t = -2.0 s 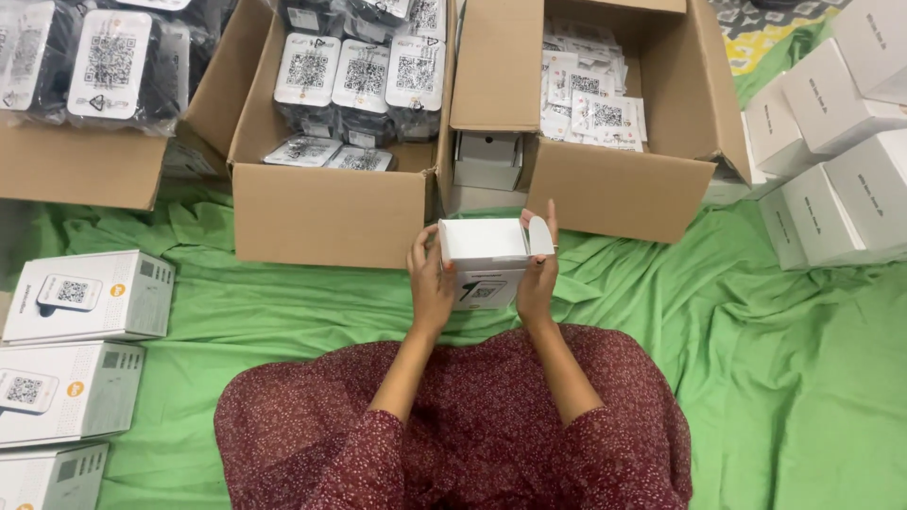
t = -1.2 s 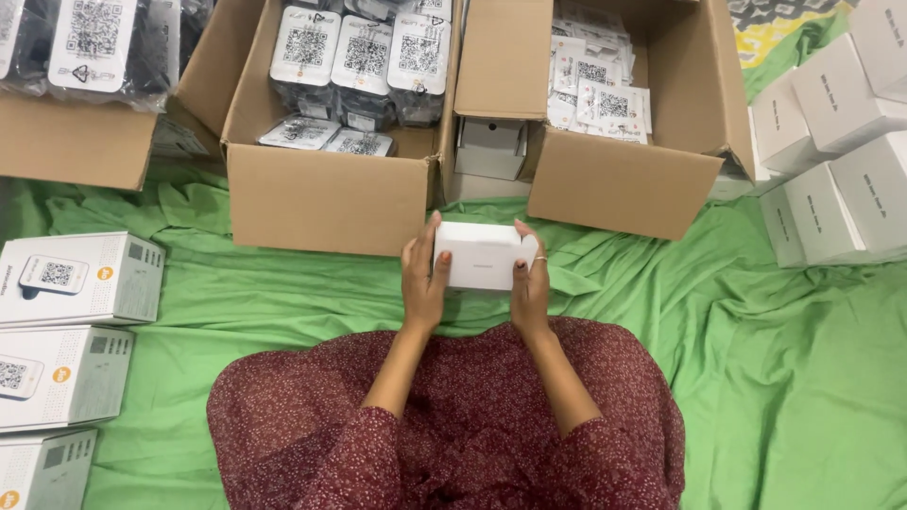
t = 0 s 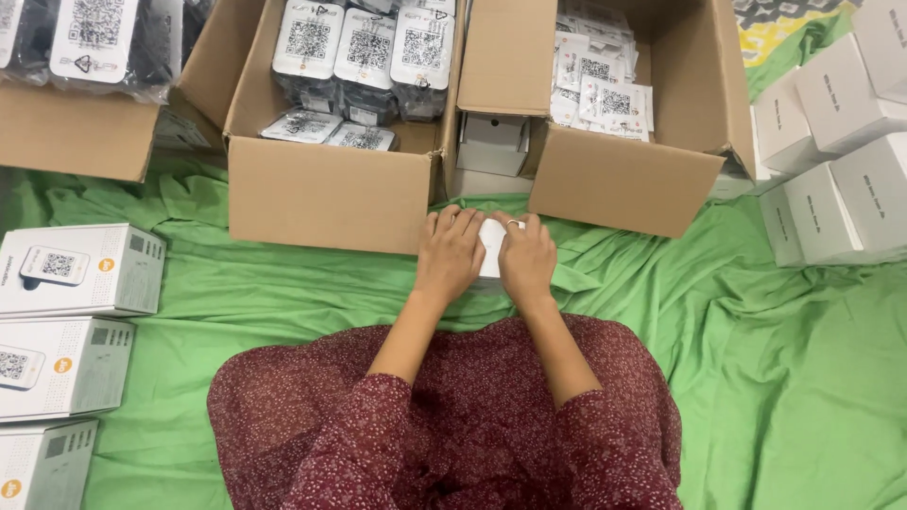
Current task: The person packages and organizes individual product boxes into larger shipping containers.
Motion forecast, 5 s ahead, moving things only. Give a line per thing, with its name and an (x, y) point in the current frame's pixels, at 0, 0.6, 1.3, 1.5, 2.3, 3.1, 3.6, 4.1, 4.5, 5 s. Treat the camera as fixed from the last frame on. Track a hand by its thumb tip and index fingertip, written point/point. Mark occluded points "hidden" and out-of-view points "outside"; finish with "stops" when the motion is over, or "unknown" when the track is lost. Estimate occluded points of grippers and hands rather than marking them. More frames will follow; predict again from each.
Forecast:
white product box with QR device picture: (489, 248) (479, 247) (486, 242) (485, 244) (483, 223) (514, 198) (445, 178) (66, 300) outside outside
left hand: (478, 243)/(483, 213) (475, 219)/(470, 221) (485, 208)/(476, 211) (482, 206)/(474, 214) (487, 184)/(479, 180) (495, 170)/(465, 159) (386, 180)/(373, 161) outside outside outside
right hand: (510, 235)/(495, 214) (484, 230)/(480, 211) (489, 215)/(489, 207) (488, 212)/(490, 208) (488, 178)/(490, 180) (565, 227)/(543, 217) (505, 204)/(482, 196) (183, 280)/(190, 243) (35, 492)/(60, 396) outside/(33, 496)

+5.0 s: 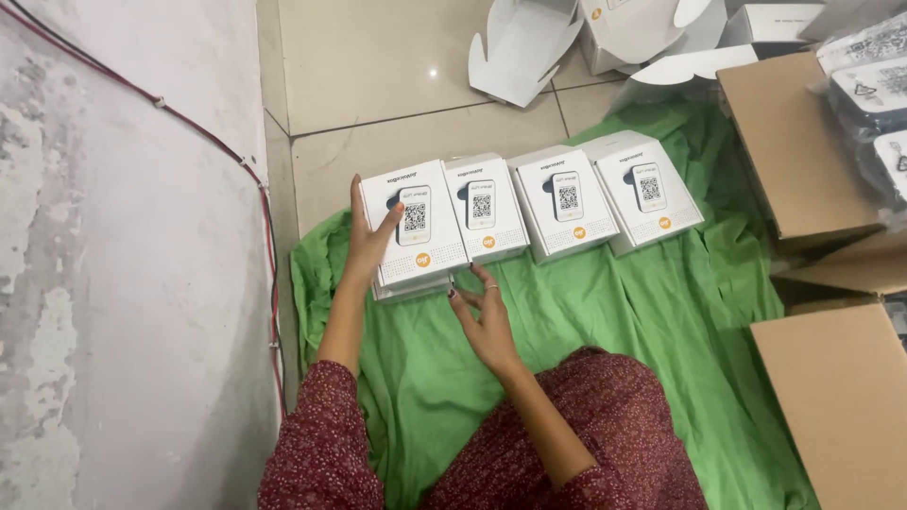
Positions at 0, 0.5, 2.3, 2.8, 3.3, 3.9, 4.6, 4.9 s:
right hand: (452, 295)/(476, 267) (436, 314)/(461, 263) outside outside outside outside outside unknown

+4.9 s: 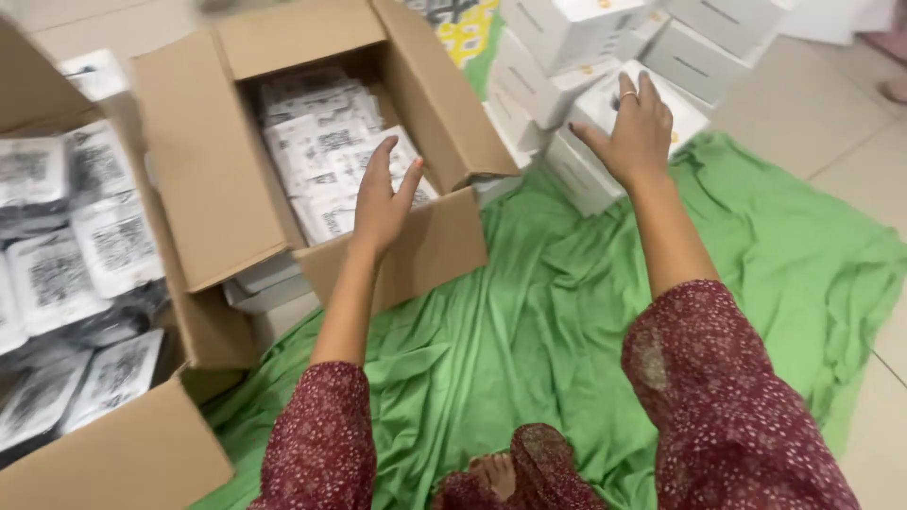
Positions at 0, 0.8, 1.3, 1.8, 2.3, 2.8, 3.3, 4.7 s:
white product box with QR device picture: (638, 120) (541, 128) (290, 249) (280, 304) (284, 307) (280, 343) (281, 339) (298, 352)
left hand: (418, 162)/(392, 136) (340, 193)/(332, 175) (261, 325)/(233, 295) (219, 340)/(235, 310) (225, 296)/(233, 277) (282, 395)/(251, 320) (288, 377)/(238, 316) (249, 331)/(251, 331)
right hand: (571, 124)/(619, 70) (559, 161)/(604, 98) (351, 285)/(330, 194) (327, 335)/(285, 272) (313, 340)/(291, 276) (320, 366)/(266, 315) (324, 363)/(266, 304) (274, 360)/(279, 299)

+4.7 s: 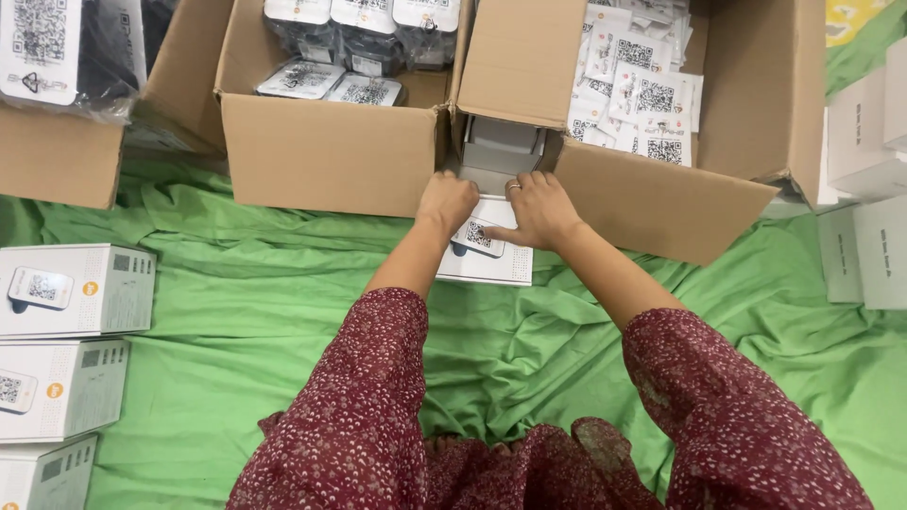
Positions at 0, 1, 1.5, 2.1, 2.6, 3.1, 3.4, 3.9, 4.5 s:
white product box with QR device picture: (485, 242) (486, 233) (472, 238) (488, 220) (491, 221) (498, 210) (507, 242) (494, 245) (491, 242)
left hand: (463, 197)/(461, 197) (484, 280)/(488, 198) (507, 307)/(532, 198) (510, 268)/(512, 160) (464, 215)/(448, 224) (529, 283)/(531, 231) (479, 232)/(472, 207) (484, 207)/(487, 182) (492, 235)/(476, 208)
right hand: (484, 240)/(517, 190) (501, 276)/(518, 204) (530, 276)/(517, 248) (533, 226)/(543, 209) (526, 243)/(547, 204) (541, 207)/(513, 229) (543, 194)/(517, 208) (530, 210)/(532, 208) (530, 207)/(523, 204)

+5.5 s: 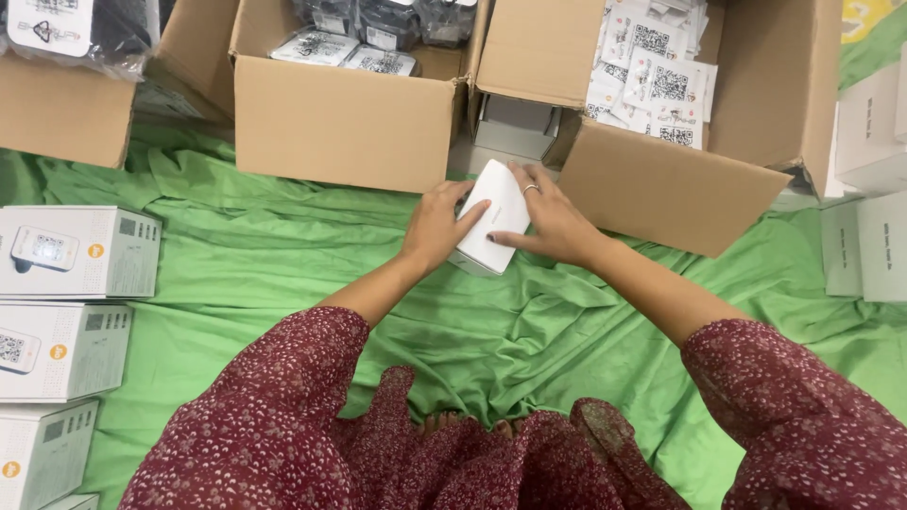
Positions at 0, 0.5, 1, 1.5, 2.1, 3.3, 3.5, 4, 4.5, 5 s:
white product box with QR device picture: (492, 218) (493, 232) (503, 225) (501, 226) (496, 231) (493, 238) (493, 236) (507, 226) (506, 214) (507, 217)
left hand: (487, 207)/(472, 181) (507, 216)/(482, 203) (510, 229)/(501, 193) (499, 218)/(503, 192) (490, 229)/(489, 179) (472, 236)/(476, 194) (468, 235)/(471, 190) (490, 227)/(499, 170) (501, 211)/(510, 181) (470, 223)/(494, 218)
right hand: (497, 232)/(516, 162) (485, 283)/(515, 171) (513, 276)/(522, 172) (511, 272)/(517, 172) (490, 266)/(502, 179) (477, 275)/(466, 221) (472, 270)/(474, 216) (513, 278)/(523, 210) (528, 270)/(541, 193) (548, 274)/(571, 201)

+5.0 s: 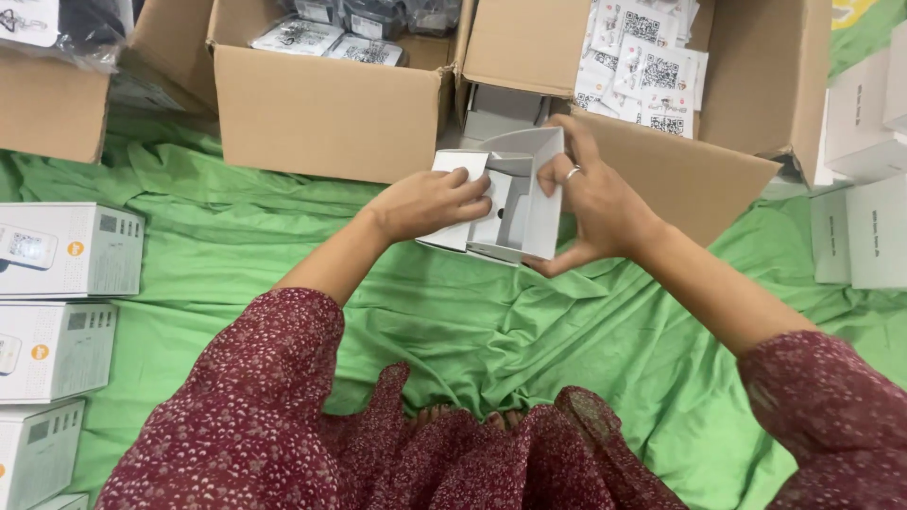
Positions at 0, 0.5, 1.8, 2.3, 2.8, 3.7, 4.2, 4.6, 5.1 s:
white product box with QR device picture: (492, 203) (478, 219) (466, 226) (464, 228) (465, 220) (462, 201) stops
left hand: (457, 210)/(480, 204) (436, 230)/(427, 204) (453, 273)/(448, 238) (446, 276)/(434, 262) (454, 269)/(449, 252) (481, 231)/(467, 203) (475, 193)/(463, 168) (383, 105)/(350, 69) (370, 66)/(355, 71)
right hand: (533, 257)/(554, 184) (621, 254)/(651, 176) (464, 298)/(448, 221) (475, 289)/(448, 224) (468, 271)/(450, 216) (482, 253)/(478, 204) (476, 212)/(468, 163) (419, 117)/(409, 63) (375, 118)/(423, 95)

